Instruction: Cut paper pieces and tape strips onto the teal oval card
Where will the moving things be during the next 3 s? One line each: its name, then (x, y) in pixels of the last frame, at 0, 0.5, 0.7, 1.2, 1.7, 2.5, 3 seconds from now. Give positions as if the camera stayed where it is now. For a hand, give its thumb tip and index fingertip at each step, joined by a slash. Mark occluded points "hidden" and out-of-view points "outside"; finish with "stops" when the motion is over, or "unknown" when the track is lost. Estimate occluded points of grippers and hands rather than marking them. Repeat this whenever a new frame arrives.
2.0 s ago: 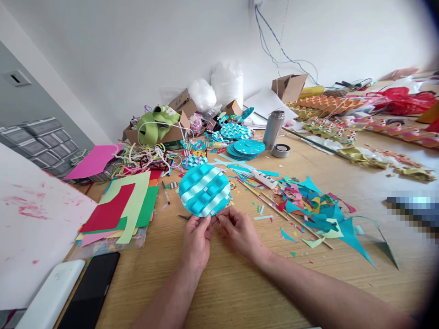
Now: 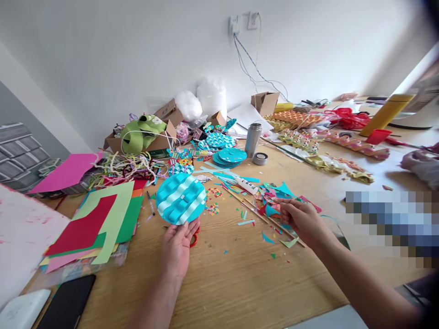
right hand: (277, 203)/(275, 202) (258, 198)/(255, 194) (219, 202)/(220, 206) (216, 209)/(211, 214) stops

